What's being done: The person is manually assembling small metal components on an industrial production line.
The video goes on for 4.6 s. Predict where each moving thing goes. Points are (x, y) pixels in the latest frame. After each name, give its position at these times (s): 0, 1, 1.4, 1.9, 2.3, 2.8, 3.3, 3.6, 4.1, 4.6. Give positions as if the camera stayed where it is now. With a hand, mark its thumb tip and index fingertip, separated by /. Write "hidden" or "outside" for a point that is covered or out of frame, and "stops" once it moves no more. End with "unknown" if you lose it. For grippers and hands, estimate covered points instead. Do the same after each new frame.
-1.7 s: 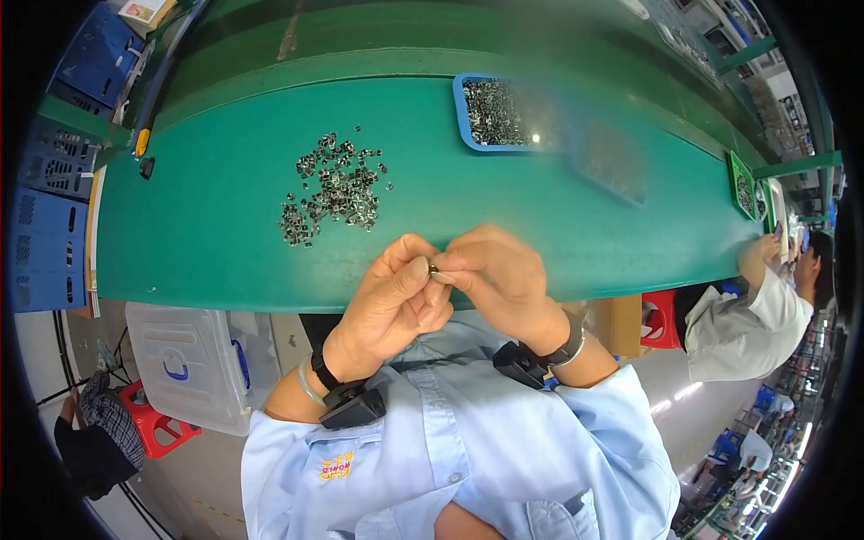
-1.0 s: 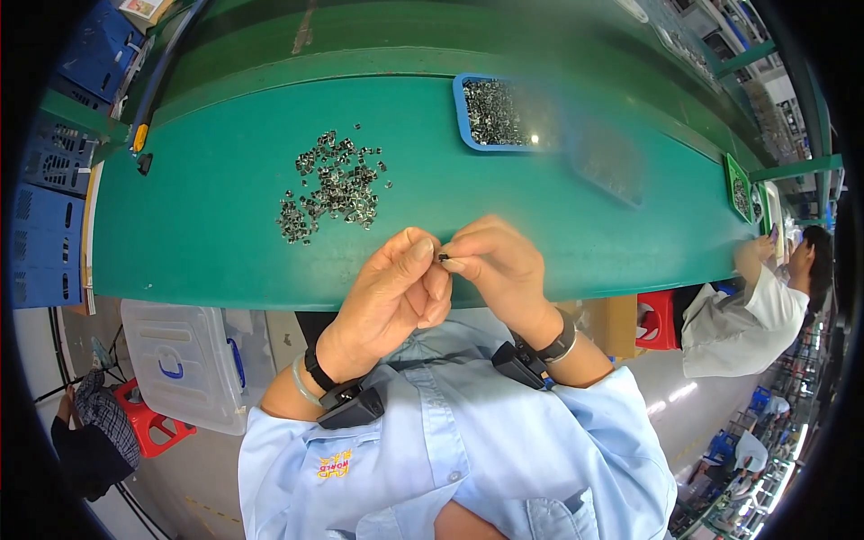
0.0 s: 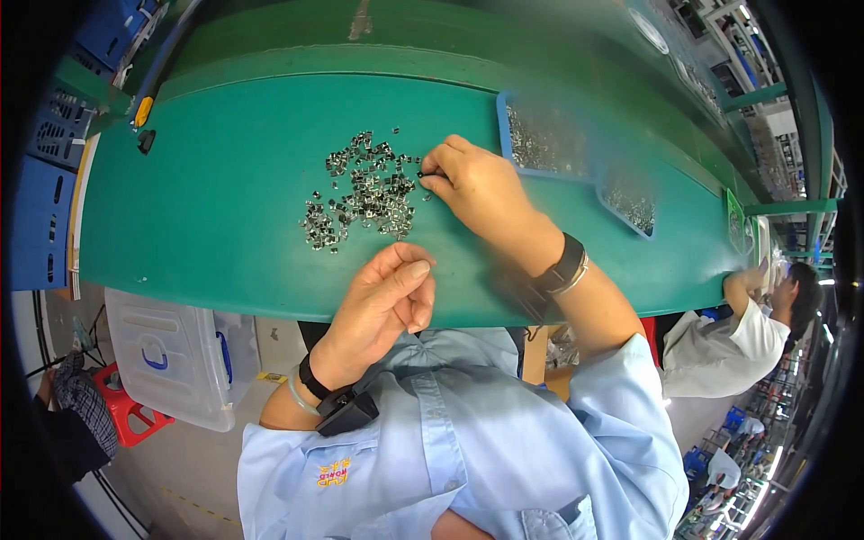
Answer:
small dark metal component: (421, 174) (471, 257) (462, 264) (465, 272) (464, 258) (469, 275) (473, 273) (477, 272) (478, 276) hidden
left hand: (419, 264)/(430, 264) (459, 252)/(473, 258) (450, 259)/(462, 265) (453, 265)/(458, 276) (455, 250)/(458, 261) (453, 260)/(461, 270) (462, 258)/(467, 275) (464, 257)/(470, 278) (470, 265)/(473, 273) (418, 248)/(430, 253)
right hand: (431, 180)/(432, 169) (475, 267)/(485, 249) (470, 274)/(480, 261) (467, 286)/(476, 271) (472, 266)/(477, 256) (471, 284)/(476, 272) (471, 279)/(476, 270) (475, 279)/(479, 268) (481, 279)/(483, 272) (557, 156)/(561, 150)

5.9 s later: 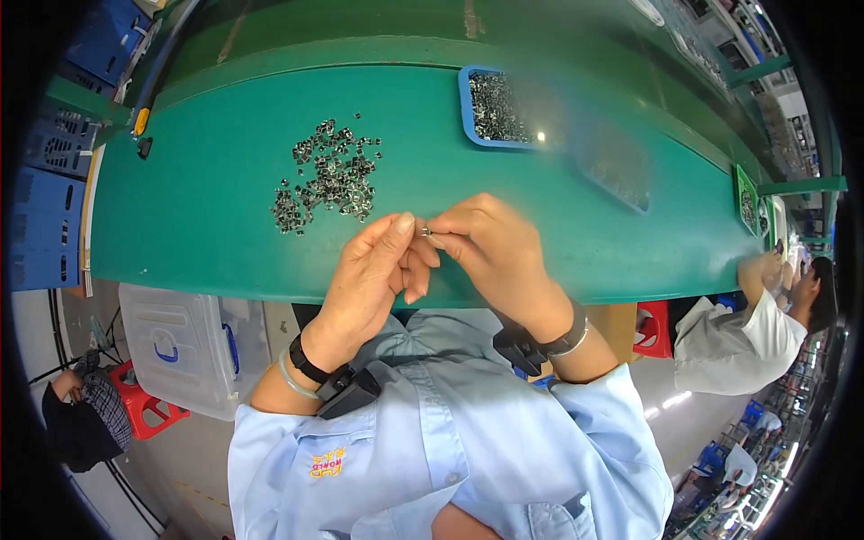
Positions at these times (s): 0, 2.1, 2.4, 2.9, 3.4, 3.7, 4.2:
small dark metal component: (427, 232) (425, 253) (423, 258) (429, 253) (433, 250) (429, 233) hidden
left hand: (406, 217)/(425, 237) (403, 242)/(420, 252) (403, 246)/(417, 255) (407, 234)/(415, 255) (416, 233)/(423, 251) (411, 224)/(424, 237) (376, 232)/(390, 238)
right hand: (437, 238)/(437, 226) (432, 261)/(434, 247) (431, 264)/(432, 250) (434, 261)/(436, 248) (437, 254)/(440, 244) (448, 234)/(453, 224) (455, 123)/(451, 110)

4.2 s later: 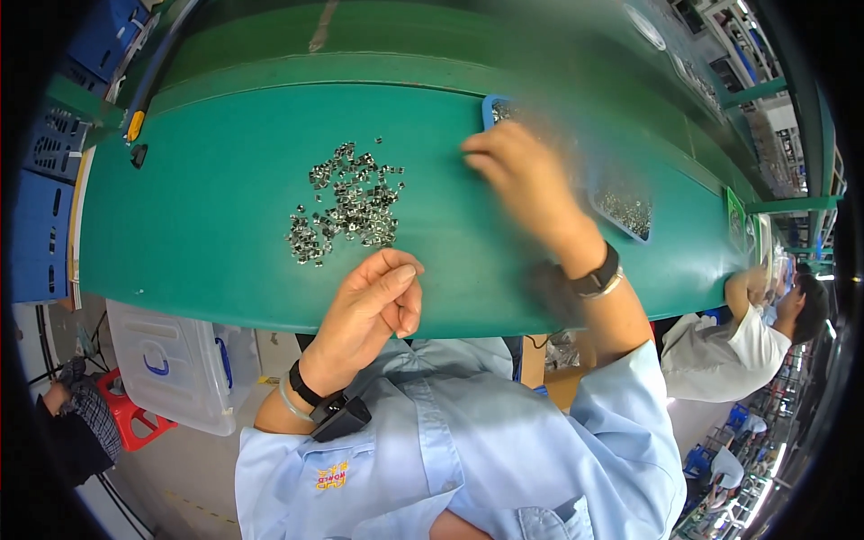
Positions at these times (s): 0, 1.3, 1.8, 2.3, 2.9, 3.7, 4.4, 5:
small dark metal component: hidden (450, 277) (447, 280) (445, 286) (452, 288) (455, 290) (478, 260) hidden
left hand: (404, 268)/(417, 273) (434, 264)/(447, 286) (435, 271)/(444, 283) (432, 279)/(435, 291) (429, 278)/(441, 293) (434, 276)/(443, 290) (434, 269)/(445, 283) (402, 271)/(415, 273)
right hand: (482, 158)/(478, 144) (458, 286)/(462, 274) (454, 289)/(458, 277) (452, 298)/(456, 287) (455, 298)/(462, 284) (454, 296)/(459, 284) (486, 263)/(490, 251) (396, 137)/(396, 125)

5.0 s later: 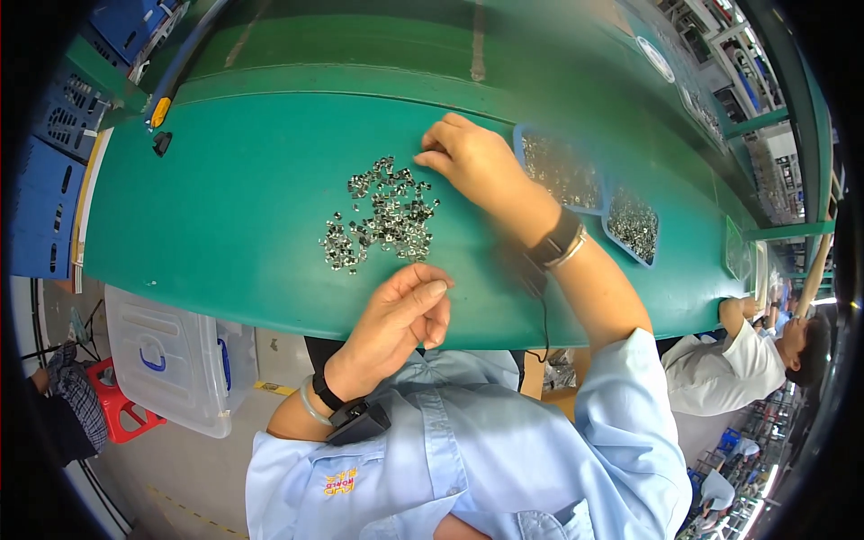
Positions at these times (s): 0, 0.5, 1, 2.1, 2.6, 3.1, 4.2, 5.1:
small dark metal component: hidden (458, 249) (479, 284) (482, 292) (483, 304) (485, 307) hidden hidden
left hand: (434, 282)/(447, 285) (438, 259)/(450, 261) (467, 275)/(478, 291) (474, 285)/(474, 296) (466, 292)/(477, 294) (474, 296)/(477, 303) (446, 286)/(455, 288) unknown
right hand: (430, 154)/(431, 143) (469, 249)/(466, 234) (487, 291)/(492, 282) (485, 299)/(492, 290) (484, 310)/(492, 302) (485, 311)/(495, 301) (555, 187)/(557, 175) (441, 205)/(441, 192)

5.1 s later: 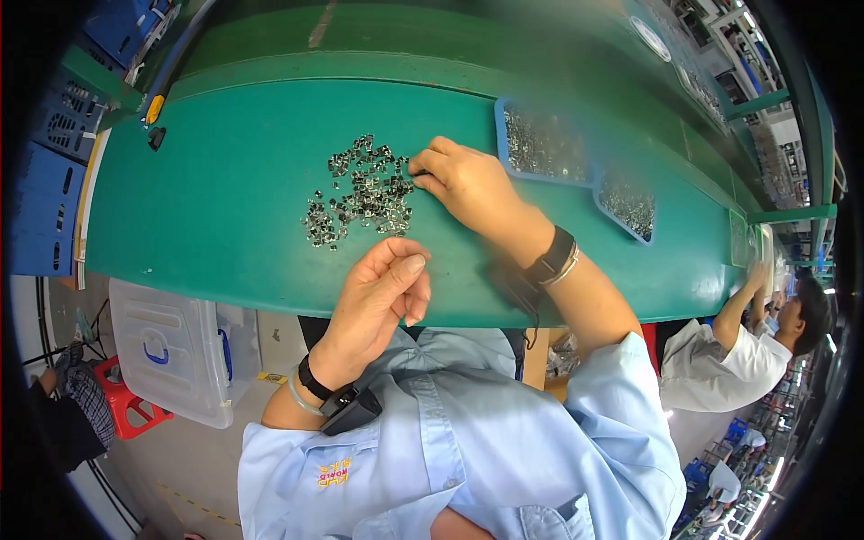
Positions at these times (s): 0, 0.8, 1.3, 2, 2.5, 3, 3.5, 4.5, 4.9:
small dark metal component: (410, 175) (449, 257) (454, 264) (459, 261) (465, 283) (467, 262) hidden hidden hidden
right hand: (423, 181)/(423, 168) (456, 269)/(457, 251) (460, 271)/(465, 258) (465, 272)/(470, 259) (466, 292)/(475, 282) (479, 264)/(487, 255) (513, 148)/(517, 135) (472, 270)/(477, 256) (471, 278)/(476, 265)

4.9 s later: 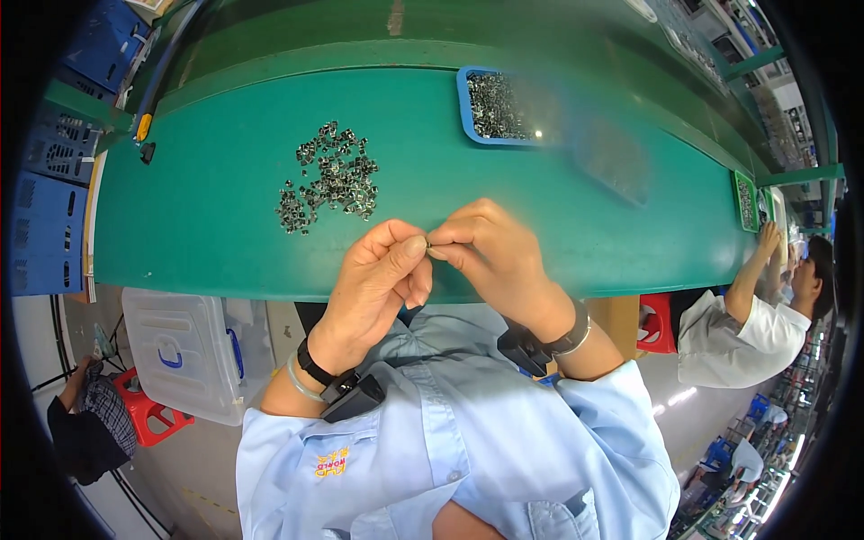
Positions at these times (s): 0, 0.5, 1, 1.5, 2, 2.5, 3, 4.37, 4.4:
small dark metal component: hidden hidden hidden hidden hidden hidden (391, 198) (413, 234) (412, 236)
left hand: (413, 235)/(424, 247) (417, 229)/(426, 243) (404, 236)/(420, 248) (401, 233)/(420, 246) (399, 228)/(419, 233) (379, 242)/(394, 243) (373, 226)/(389, 226) (398, 227)/(413, 234) (398, 229)/(412, 235)

